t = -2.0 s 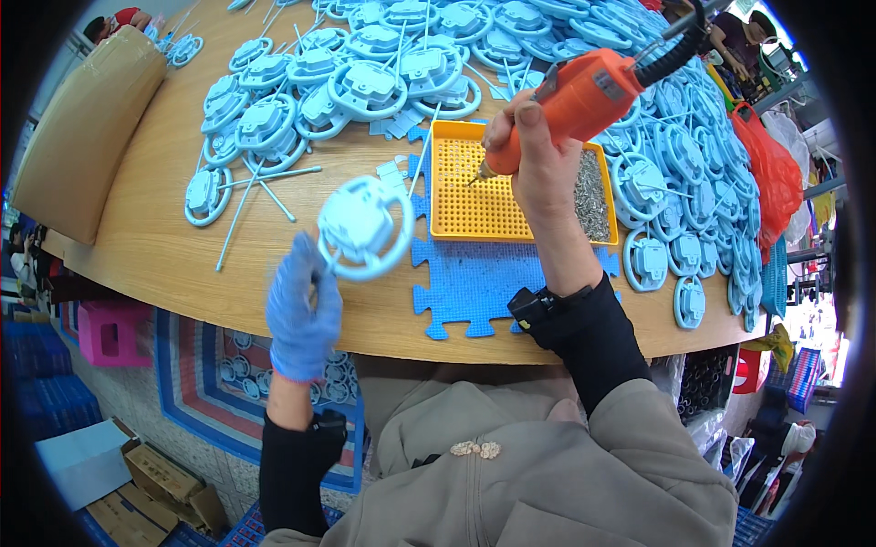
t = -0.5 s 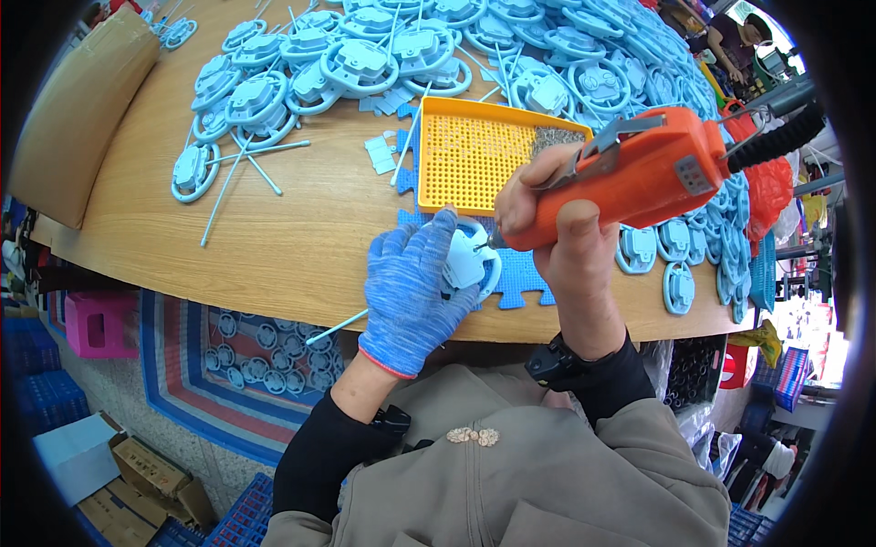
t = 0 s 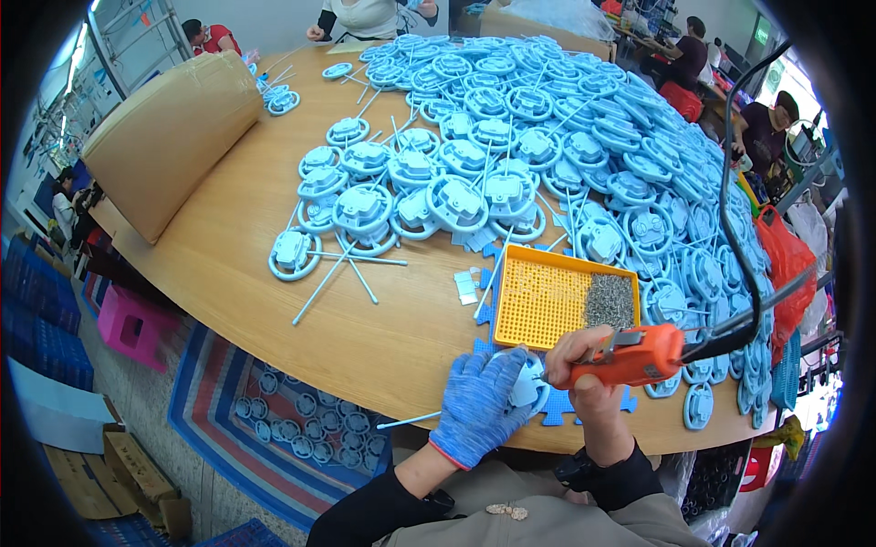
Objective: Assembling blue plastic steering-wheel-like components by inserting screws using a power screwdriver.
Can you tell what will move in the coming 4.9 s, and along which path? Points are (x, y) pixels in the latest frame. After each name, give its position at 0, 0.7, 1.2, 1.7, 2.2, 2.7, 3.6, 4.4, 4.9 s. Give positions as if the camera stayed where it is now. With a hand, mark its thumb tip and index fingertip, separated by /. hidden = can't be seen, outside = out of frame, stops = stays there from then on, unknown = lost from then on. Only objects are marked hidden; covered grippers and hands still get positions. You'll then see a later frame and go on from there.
orange power screwdriver: (623, 358) (680, 332) (705, 342) (716, 319) (712, 349) (701, 362) (713, 309) stops
left hand: (534, 399)/(522, 353) (366, 423)/(331, 373) (333, 138)/(314, 125) (399, 161)/(384, 142) (430, 208)/(405, 179) (325, 202)/(312, 184) (231, 273)/(229, 275) (346, 249)/(309, 212) (433, 229)/(414, 168)
right hand: (577, 386)/(567, 365) (667, 362)/(649, 314) (709, 358)/(684, 335) (724, 326)/(702, 312) (716, 366)/(691, 337) (697, 376)/(695, 337) (316, 206)/(313, 201) (360, 193)/(367, 162) (507, 122)/(525, 100)

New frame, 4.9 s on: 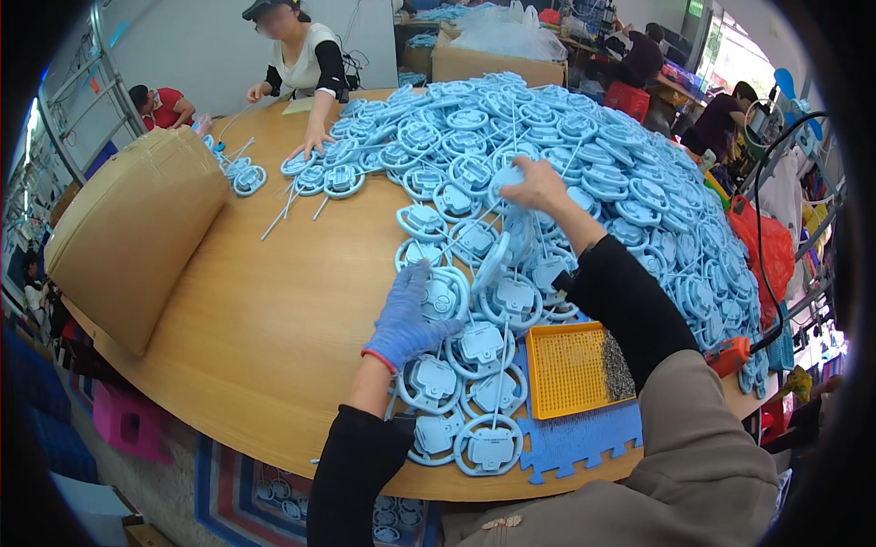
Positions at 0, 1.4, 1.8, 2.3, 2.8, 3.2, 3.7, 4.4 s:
orange power screwdriver: (725, 358) (725, 358) (711, 352) (698, 350) (688, 341) (665, 315) (657, 316) (670, 313)
blue plastic steering wheel: hidden (391, 402) (494, 416) (568, 433) (571, 448) stops
blue plastic steering wheel: (489, 446) (489, 446) (489, 446) (489, 446) (489, 446) (490, 441) (488, 427) (488, 427)
left hand: (456, 323)/(423, 260) (339, 403)/(380, 378) (445, 406)/(465, 387) (569, 420)/(562, 408) (587, 456)/(587, 422) (496, 468)/(500, 428) (553, 465)/(560, 427) (571, 458)/(566, 420)
right hand: (506, 191)/(517, 162) (595, 278)/(609, 236) (731, 361)/(743, 321) (709, 371)/(692, 331) (687, 364)/(676, 334) (653, 328)/(644, 318) (648, 325)/(638, 320) (667, 326)/(653, 311)

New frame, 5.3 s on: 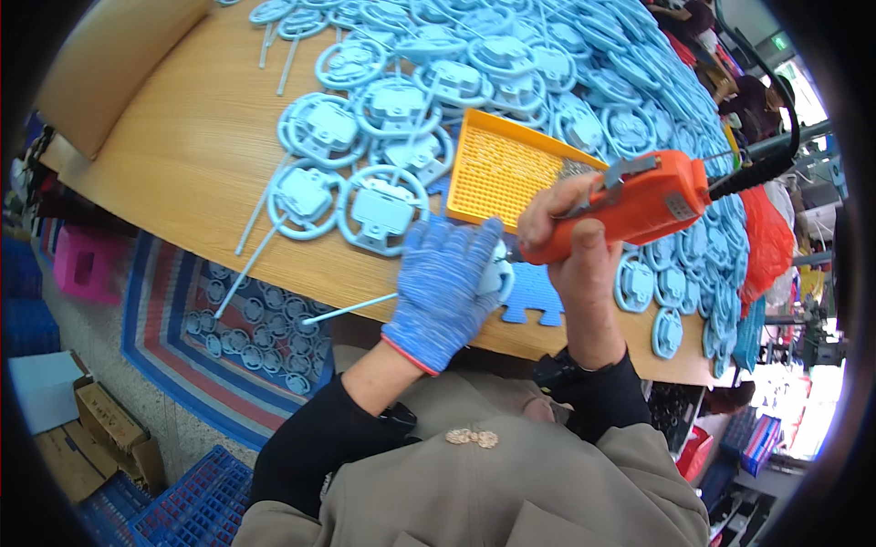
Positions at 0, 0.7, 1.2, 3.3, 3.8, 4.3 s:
orange power screwdriver: (616, 208) (671, 163) (677, 202) (768, 253) (768, 253) (659, 199)
left hand: (499, 285)/(495, 220) (302, 311)/(222, 161) (363, 296)/(265, 143) (125, 427)/(71, 361) (202, 400)/(163, 361) (382, 232)/(396, 178)
right hand: (585, 233)/(554, 201) (666, 178)/(626, 136) (635, 235)/(654, 158) unknown

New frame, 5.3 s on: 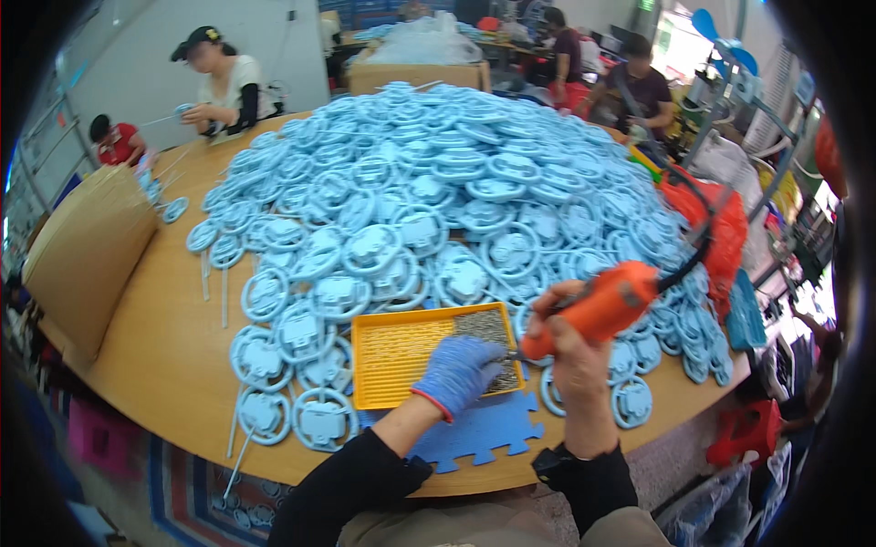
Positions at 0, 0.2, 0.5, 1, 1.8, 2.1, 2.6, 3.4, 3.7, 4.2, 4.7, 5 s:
orange power screwdriver: (593, 312) (577, 324) (463, 316) (436, 314) (435, 319) (459, 322) (424, 414) (420, 409) (429, 404) (428, 430) (431, 450) (420, 454)
blue plastic steering wheel: (324, 418) (324, 418) (331, 416) (325, 434) (380, 449) (377, 440) (378, 443) (378, 446) (378, 439) (368, 443) stops
left hand: (503, 367)/(502, 349) (431, 392)/(431, 363) (345, 435)/(345, 403) (354, 449)/(348, 418) (395, 469)/(399, 436) (405, 459)/(374, 417) (410, 454)/(369, 410) (413, 451)/(378, 409) (409, 449)/(363, 407) (397, 455)/(387, 442) (403, 466)/(396, 452) (403, 468)/(387, 443)
right hand: (552, 322)/(558, 291) (541, 337)/(539, 303) (415, 337)/(424, 304) (390, 333)/(400, 306) (389, 334)/(409, 317) (414, 348)/(414, 318) (390, 453)/(386, 413) (388, 439)/(390, 407) (418, 435)/(403, 395) (441, 463)/(403, 413) (501, 466)/(435, 425) (480, 482)/(412, 435)

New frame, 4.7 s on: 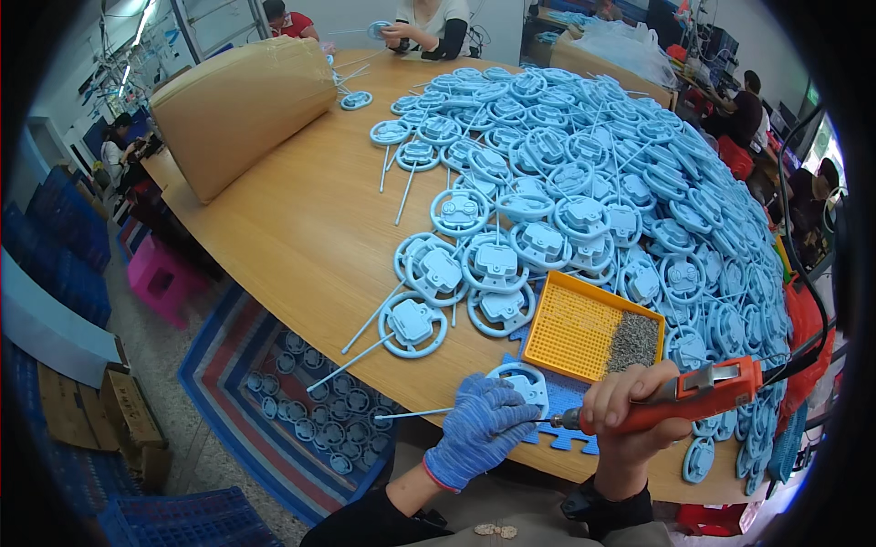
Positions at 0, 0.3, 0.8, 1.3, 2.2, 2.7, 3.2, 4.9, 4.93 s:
orange power screwdriver: (673, 398) (670, 399) (632, 378) (621, 372) (646, 292) (647, 292) (642, 369) (627, 287) (628, 287)
blue plastic steering wheel: (412, 324) (412, 324) (412, 324) (412, 324) (416, 335) (522, 393) (521, 391) (421, 363) (421, 363)
blue plastic steering wheel: (434, 269) (434, 269) (434, 269) (434, 269) (434, 269) (434, 269) (434, 269) (407, 326) (410, 337)
left hand: (533, 427)/(536, 412) (529, 429)/(533, 399) (523, 416)/(518, 360) (526, 418)/(521, 364) (419, 355)/(392, 299) (520, 421)/(523, 363) (532, 417)/(520, 355) (425, 341)/(392, 279) (426, 352)/(387, 290)
right hand: (694, 432)/(639, 388) (680, 441)/(623, 390) (617, 412)/(585, 364) (587, 407)/(569, 366) (632, 299)/(614, 280) (628, 297)/(617, 279) (626, 403)/(591, 358) (604, 295)/(594, 279) (604, 295)/(594, 279)

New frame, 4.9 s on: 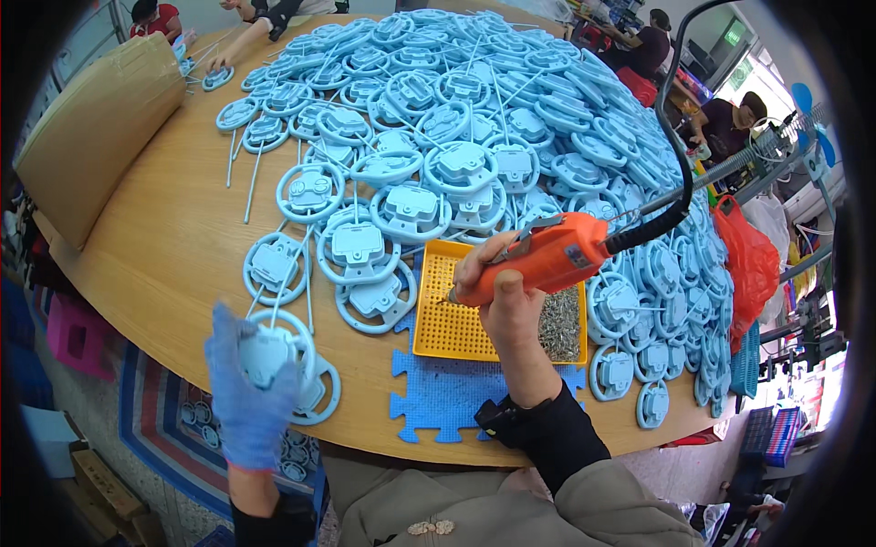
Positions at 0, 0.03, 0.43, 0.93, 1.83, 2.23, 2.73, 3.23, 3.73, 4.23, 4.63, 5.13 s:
orange power screwdriver: (534, 260) (536, 260) (625, 347) (497, 438) (581, 350) (562, 272) (544, 250) (549, 251) (550, 384) (514, 398) (581, 263) (546, 242)
blue plastic steering wheel: (308, 390) (308, 390) (308, 390) (308, 390) (207, 376) (184, 393) hidden hidden hidden hidden hidden hidden
blue plastic steering wheel: (274, 351) (280, 364) (421, 397) (423, 400) (252, 447) hidden hidden hidden hidden hidden hidden hidden
blue plastic steering wheel: (276, 268) (276, 268) (276, 268) (276, 268) (276, 268) (275, 267) (279, 325) (417, 395) (418, 391) (408, 391) (306, 384) (306, 384)
left hand: (300, 362)/(241, 301) (304, 376)/(238, 317) (435, 412)/(396, 368) (446, 412)/(419, 366) (262, 433)/(243, 407) (276, 289)/(254, 234) (288, 335)/(238, 281) (433, 416)/(418, 360) (443, 407)/(416, 349) (438, 407)/(417, 347) (308, 357)/(285, 291) (292, 216)/(315, 184)
right hand: (503, 280)/(488, 252) (503, 280)/(488, 251) (671, 407)/(573, 325) (436, 510)/(413, 425) (593, 397)/(522, 334) (546, 294)/(512, 257) (515, 267)/(496, 239) (521, 263)/(509, 235) (510, 444)/(468, 371) (459, 455)/(433, 386) (566, 285)/(530, 248) (509, 258)/(497, 235)

